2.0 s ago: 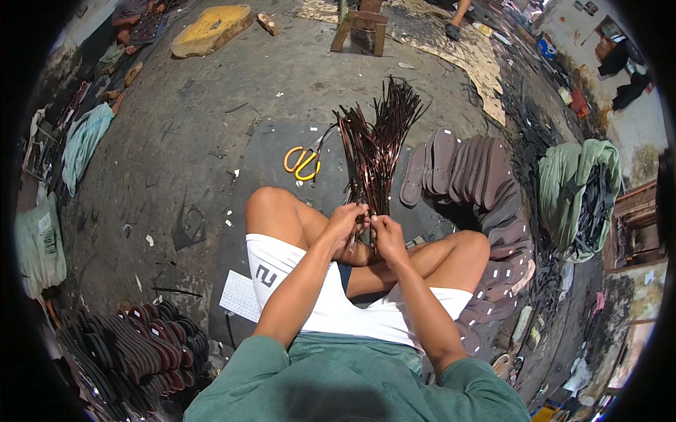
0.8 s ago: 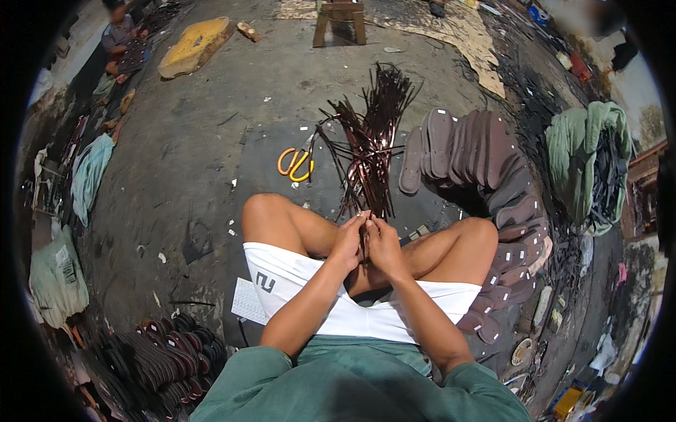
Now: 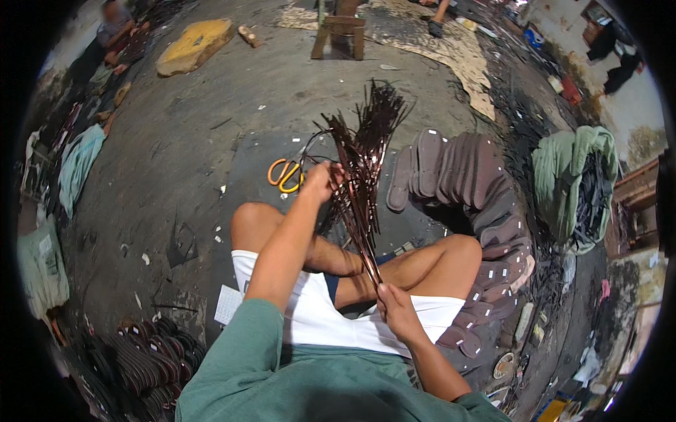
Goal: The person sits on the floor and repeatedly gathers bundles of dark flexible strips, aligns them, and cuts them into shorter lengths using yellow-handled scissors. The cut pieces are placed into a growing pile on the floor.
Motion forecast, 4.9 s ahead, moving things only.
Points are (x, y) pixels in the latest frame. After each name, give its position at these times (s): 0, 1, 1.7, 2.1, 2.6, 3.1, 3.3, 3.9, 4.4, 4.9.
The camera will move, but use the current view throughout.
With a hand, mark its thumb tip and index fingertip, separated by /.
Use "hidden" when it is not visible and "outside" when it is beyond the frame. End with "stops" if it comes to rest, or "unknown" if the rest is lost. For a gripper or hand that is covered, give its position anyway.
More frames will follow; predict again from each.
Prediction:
bundle of dark brown strips: (355, 216) (353, 194) (356, 193) (360, 193) (360, 234) (439, 225) (396, 170) (335, 198) (371, 177) (374, 182)
left hand: (330, 163)/(337, 168) (354, 216)/(352, 221) (354, 206)/(356, 213) (365, 187)/(370, 200) (328, 145)/(331, 151) (313, 148)/(323, 157) (369, 174)/(406, 188) (307, 110)/(324, 109) (384, 166)/(400, 173) (389, 177)/(404, 182)
right hand: (382, 286)/(372, 297) (369, 188)/(368, 199) (369, 201)/(370, 205) (369, 195)/(367, 202) (384, 283)/(376, 285) (455, 222)/(434, 214) (418, 182)/(395, 179) (358, 270)/(349, 273) (432, 83)/(444, 54) (425, 112)/(427, 68)

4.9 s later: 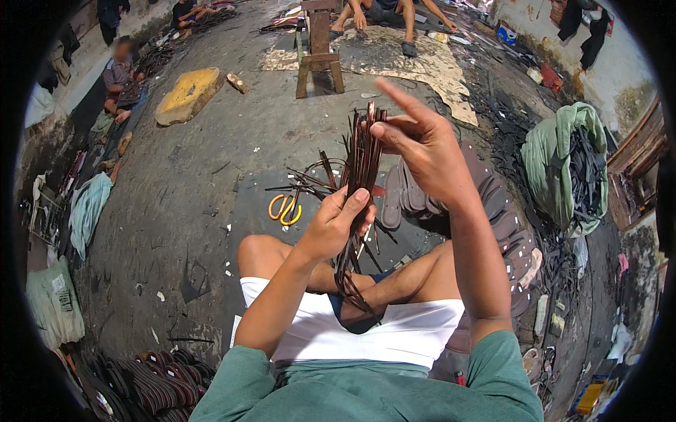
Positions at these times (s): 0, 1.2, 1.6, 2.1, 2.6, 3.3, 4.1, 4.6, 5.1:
bundle of dark brown strips: (357, 198) (364, 205) (367, 204) (362, 219) (347, 239) (350, 242) (356, 154) (330, 134) (328, 110)
left hand: (364, 190)/(381, 194) (371, 200)/(391, 197) (370, 200)/(388, 194) (377, 184)/(386, 191) (375, 183)/(384, 174) (382, 185)/(393, 172) (366, 35)/(376, 57) outside outside
right hand: (379, 129)/(377, 92) (381, 142)/(375, 107) (386, 141)/(378, 116) (379, 170)/(363, 150) (379, 193)/(376, 179) (388, 177)/(386, 166) (337, 194)/(345, 182) (354, 246)/(354, 244) (305, 134)/(310, 123)

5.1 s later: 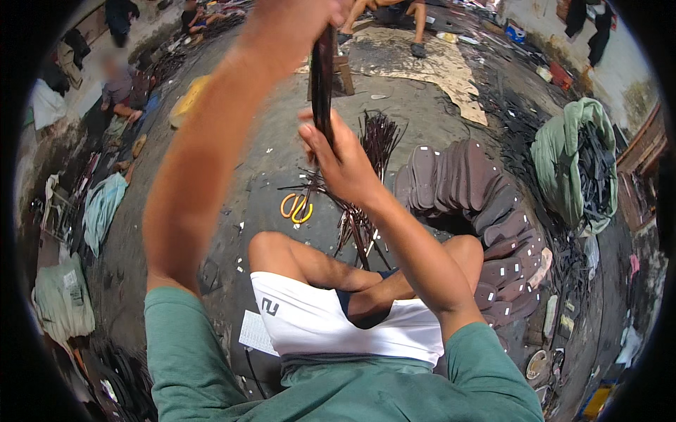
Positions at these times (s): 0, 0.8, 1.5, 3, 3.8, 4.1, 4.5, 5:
yellow-handled scissors: (301, 203) (301, 203) (301, 203) (301, 203) (301, 203) (301, 203) (315, 207) (341, 212)
bundle of dark brown strips: (324, 111) (330, 254) (366, 248) (274, 262) (246, 248) (239, 244) (227, 222) (254, 206)
left hand: outside (371, 201)/(365, 192) (387, 255)/(386, 260) (237, 230)/(258, 237) (286, 273)/(256, 226) (250, 242)/(244, 232) (223, 214)/(238, 208) (266, 196)/(263, 192)
right hand: (305, 134)/(311, 123) (393, 262)/(408, 254) (383, 215)/(373, 178) (309, 308)/(307, 302) (284, 265)/(279, 256) (263, 232)/(251, 219) (311, 218)/(315, 206) (334, 218)/(338, 220)

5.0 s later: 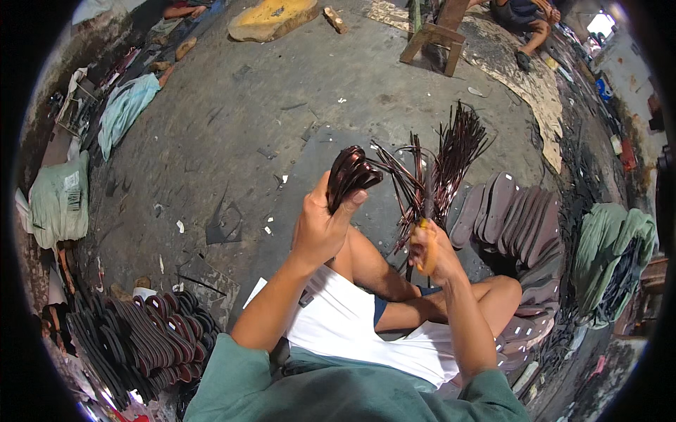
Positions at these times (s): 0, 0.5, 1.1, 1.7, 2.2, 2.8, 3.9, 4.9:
yellow-handled scissors: (427, 227) (438, 308) (472, 320) (460, 330) (464, 333) (467, 324) (471, 319) (473, 326)
bundle of dark brown strips: (340, 195) (571, 398) (574, 414) (578, 411) (581, 411) (563, 385) (556, 379) (540, 372)
left hand: (366, 192)/(357, 178) (424, 223)/(411, 204) (446, 273)/(445, 258) (434, 241)/(441, 227) (438, 261)/(447, 236) (446, 282)/(454, 257) (451, 281)/(456, 258) (432, 282)/(468, 267)
right hand: (416, 230)/(414, 230) (461, 331)/(396, 311) (508, 334)/(420, 321) (496, 354)/(415, 345) (493, 348)/(417, 344) (503, 329)/(437, 352) (502, 334)/(438, 342) (500, 366)/(433, 322)

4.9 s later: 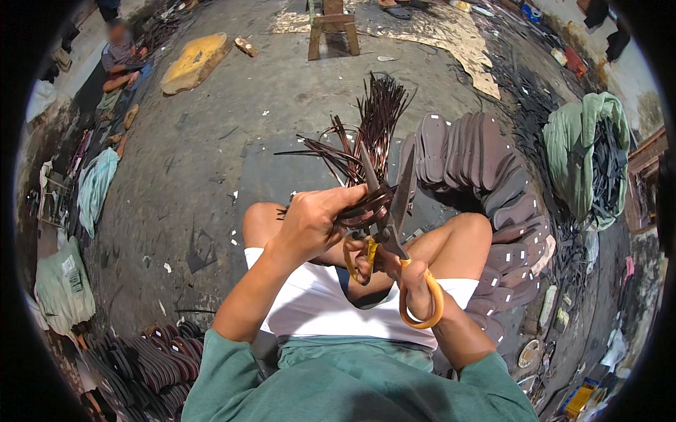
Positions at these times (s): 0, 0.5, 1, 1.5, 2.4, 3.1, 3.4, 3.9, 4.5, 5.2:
yellow-handled scissors: (389, 243) (396, 256) (391, 260) (336, 196) stops
bundle of dark brown strips: (346, 211) (363, 221) (335, 216) (244, 147) (305, 154) (300, 160) stops
bundle of dark brown strips: (343, 161) (343, 161) (343, 161) (343, 161) (365, 149) (340, 157) (334, 134) (340, 111) (363, 148) (298, 155)
left hand: (347, 220)/(367, 191) (361, 228)/(374, 202) (340, 226)/(360, 200) (248, 118)/(251, 125) (309, 146)/(295, 146) (341, 156)/(338, 162) (344, 117)/(349, 125) (353, 96)/(360, 95) (356, 154)/(363, 153) (301, 119)/(317, 124)
right hand: (429, 273)/(358, 256) (425, 270)/(368, 278) (404, 279)/(381, 292) (330, 204)/(342, 199) (368, 146)/(375, 146) (342, 167)/(346, 162) (337, 153)/(342, 142) (365, 152)/(364, 145) (493, 74)/(476, 66) (605, 100)/(595, 87)

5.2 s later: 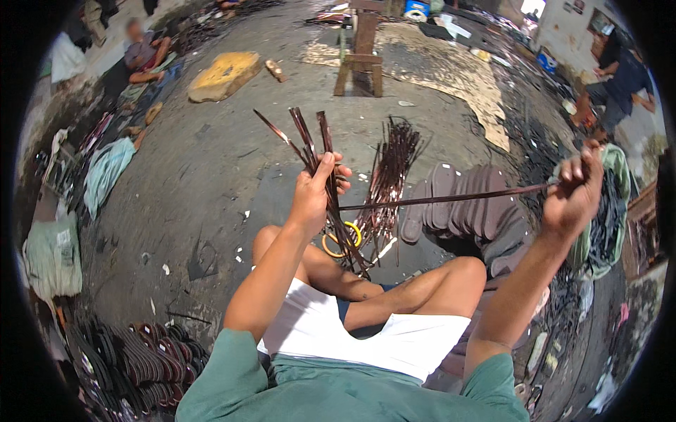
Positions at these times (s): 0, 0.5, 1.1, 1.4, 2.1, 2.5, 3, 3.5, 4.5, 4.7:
bundle of dark brown strips: (325, 190) (305, 169) (359, 150) (380, 165) (259, 156) (405, 156) (401, 153) (300, 143) (398, 182) (374, 181)
left hand: (327, 156)/(340, 162) (295, 131)/(304, 131) (368, 122)/(377, 125) (400, 156)/(402, 160) (209, 107)/(226, 104) (434, 165)/(429, 153) (410, 158)/(410, 167) (317, 116)/(328, 125) (408, 205)/(407, 202) (397, 180)/(404, 188)
right hand: (598, 154)/(592, 142) (633, 161)/(628, 152) (367, 168)/(368, 164) (417, 146)/(412, 148) (564, 146)/(560, 152) (464, 124)/(457, 126) (410, 172)/(413, 165) (498, 157)/(490, 152) (453, 117)/(427, 116) (453, 127)/(436, 126)

